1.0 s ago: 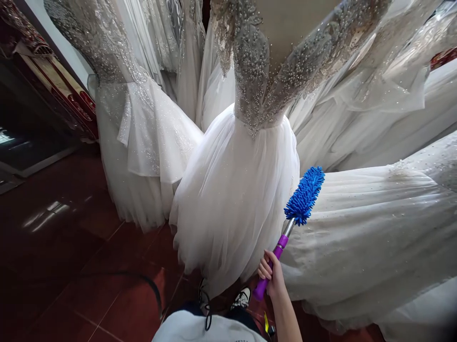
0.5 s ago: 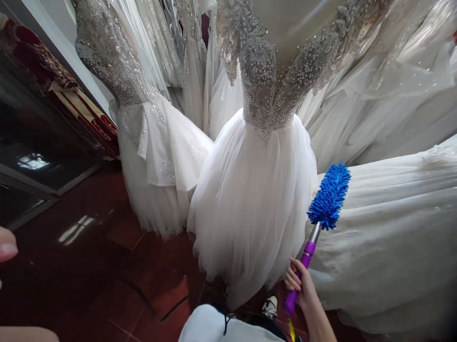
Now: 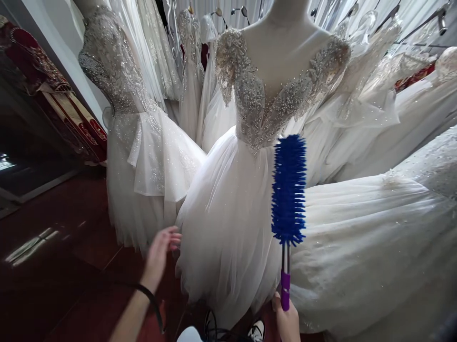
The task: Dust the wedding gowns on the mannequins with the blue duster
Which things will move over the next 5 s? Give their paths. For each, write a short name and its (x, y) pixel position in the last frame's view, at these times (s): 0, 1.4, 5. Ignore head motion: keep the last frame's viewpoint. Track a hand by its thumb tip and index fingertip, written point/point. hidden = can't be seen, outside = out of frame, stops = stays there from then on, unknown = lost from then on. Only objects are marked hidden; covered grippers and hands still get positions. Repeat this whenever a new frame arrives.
blue duster with purple handle: (287, 226) (223, 205) (186, 180)
right hand: (273, 290)/(274, 299) (240, 243)/(239, 246) (173, 189)/(171, 194)

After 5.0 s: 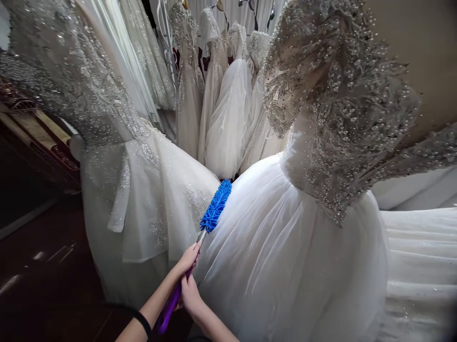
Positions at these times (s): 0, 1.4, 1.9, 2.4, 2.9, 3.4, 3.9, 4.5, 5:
blue duster with purple handle: (199, 240) (178, 207) (193, 210) (178, 177) (204, 229) (177, 179) (183, 219) (189, 267) (117, 229)
left hand: (203, 240)/(200, 252) (178, 215)/(178, 219) (194, 215)/(192, 221) unknown
right hand: (183, 268)/(179, 268) (163, 234)/(165, 234) (177, 240)/(180, 239) (179, 197)/(177, 204) (200, 248)/(193, 257) (166, 239)/(170, 233) (170, 268)/(171, 263) (177, 339)/(183, 330) (139, 283)/(148, 280)

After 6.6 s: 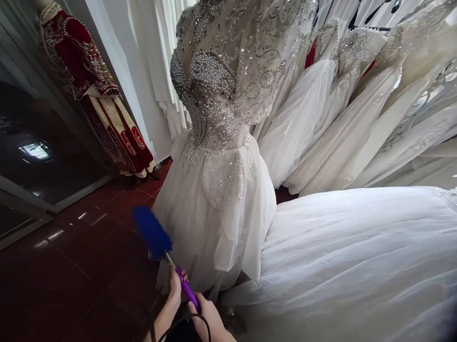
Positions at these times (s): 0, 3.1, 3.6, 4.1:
blue duster with purple handle: (169, 257) (168, 159) (151, 178) (158, 152)
left hand: (173, 260)/(181, 269) (169, 156)/(169, 164) (161, 176)/(154, 180) (159, 150)/(161, 156)
right hand: (191, 302)/(190, 298) (145, 176)/(150, 177) unknown

